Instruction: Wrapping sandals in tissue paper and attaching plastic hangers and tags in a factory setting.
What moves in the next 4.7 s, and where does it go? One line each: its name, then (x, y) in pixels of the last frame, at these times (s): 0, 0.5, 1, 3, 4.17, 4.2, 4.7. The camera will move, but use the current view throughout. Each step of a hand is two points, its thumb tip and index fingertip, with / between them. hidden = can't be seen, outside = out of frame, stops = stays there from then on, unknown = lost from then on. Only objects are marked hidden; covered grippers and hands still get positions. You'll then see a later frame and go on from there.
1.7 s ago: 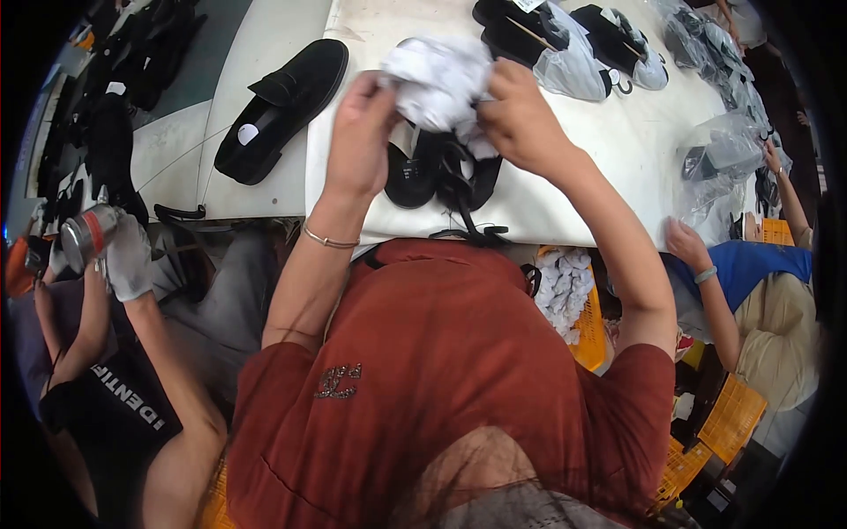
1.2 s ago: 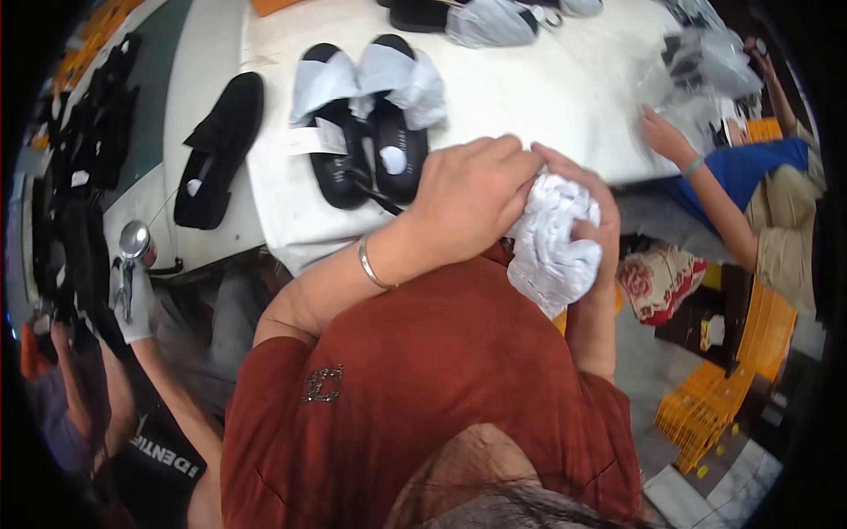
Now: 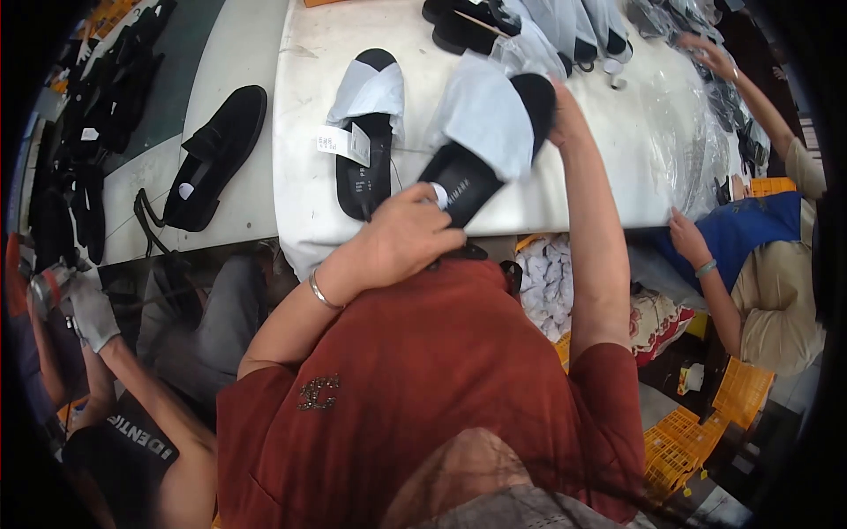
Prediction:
black sandal with white tag: (367, 135) (367, 135) (357, 122) (209, 46) (221, 71) stops
black sandal with round sticker: (482, 152) (463, 151) (458, 177) outside (250, 47) stops
white tissue wrap: (484, 114) outside hidden hidden hidden hidden hidden
white tissue wrap: (368, 93) (368, 93) (354, 94) (669, 137) hidden hidden hidden
black plastic hanger: (416, 229) (416, 229) (416, 229) (291, 27) (322, 41) stops
tissue-wrapped black sandal with tag: (562, 29) (562, 29) (562, 29) (562, 29) outside (519, 4) (421, 143)
tissue-wrapped black sandal: (602, 26) (602, 26) (602, 26) (602, 26) (532, 47) (526, 61) (486, 164)
left hand: (445, 242)/(455, 240) (447, 225)/(453, 202) (400, 169)/(384, 171) (236, 28)/(207, 22) (378, 137)/(386, 107) (387, 143)/(398, 113) (405, 208)/(393, 202)
right hand: (531, 83)/(523, 72) (654, 9)/outside (410, 110)/(396, 104) (668, 181)/(668, 186) (539, 25)/(537, 16) (530, 42)/(529, 32) (469, 229)/(470, 218)

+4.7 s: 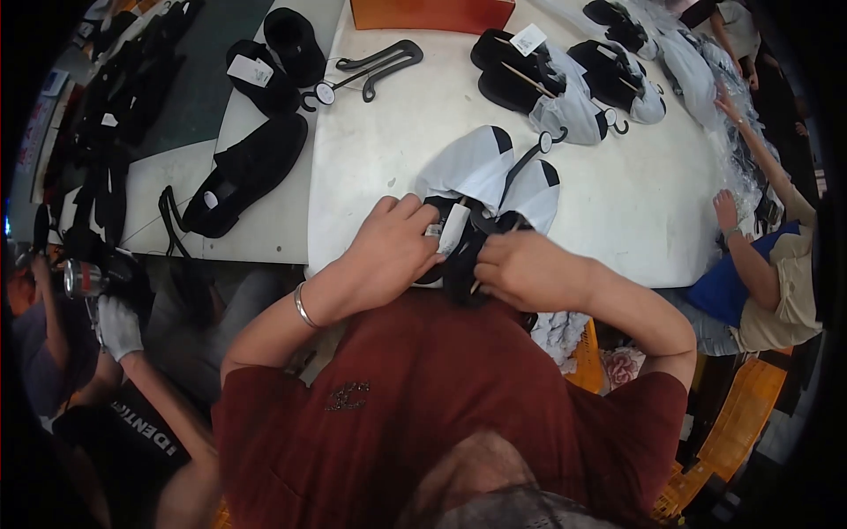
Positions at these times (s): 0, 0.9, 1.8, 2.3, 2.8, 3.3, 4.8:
tissue-wrapped black sandal with tag: (457, 198) (444, 187) (446, 185) (458, 186) (457, 186) (457, 181) (424, 167)
tissue-wrapped black sandal: (513, 222) (501, 228) (501, 228) (501, 228) (501, 228) (501, 228) (497, 216)
black plastic hanger: (519, 169) (519, 169) (519, 169) (519, 169) (503, 176) (503, 180) (447, 269)
wooden support stick: (513, 227) (493, 264) (467, 244) hidden hidden hidden hidden
wooden support stick: (459, 205) (459, 205) (443, 249) outside hidden hidden hidden
left hand: (434, 261)/(423, 253) (475, 290)/(449, 205) (448, 267)/(403, 193) (444, 260)/(425, 192) (445, 257)/(416, 190) (464, 285)/(405, 208) (356, 101)/(364, 96)
right hand: (491, 287)/(493, 276) (496, 260)/(496, 243) (458, 246)/(446, 238) outside (536, 119)/(529, 109) (545, 150)/(538, 146) (520, 200)/(520, 202)

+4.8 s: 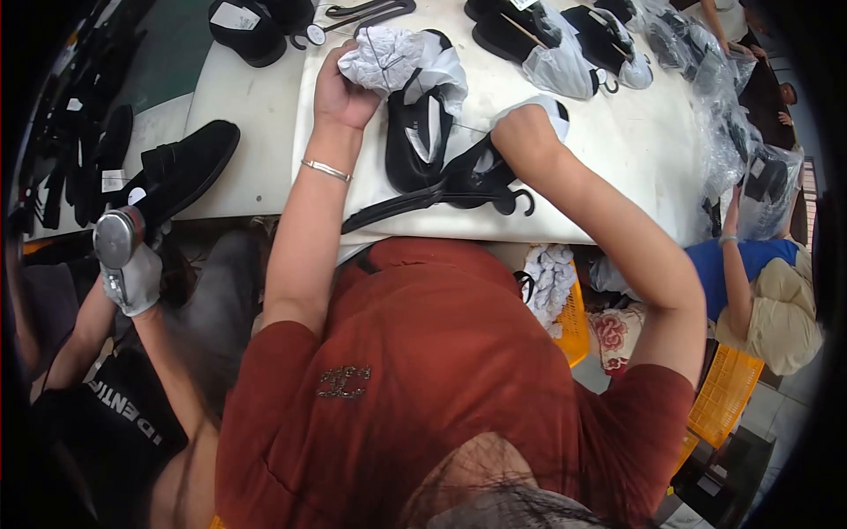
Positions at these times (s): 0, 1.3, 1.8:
tissue-wrapped black sandal: (492, 161) (515, 152) (515, 152)
crumpled white paper wad: (384, 60) (560, 276) (549, 303)
left hand: (348, 42)/(357, 36) (492, 142)/(496, 74) (588, 124)/(622, 105)
right hand: (515, 147)/(515, 149) (590, 273)/(588, 268) (578, 314)/(585, 310)

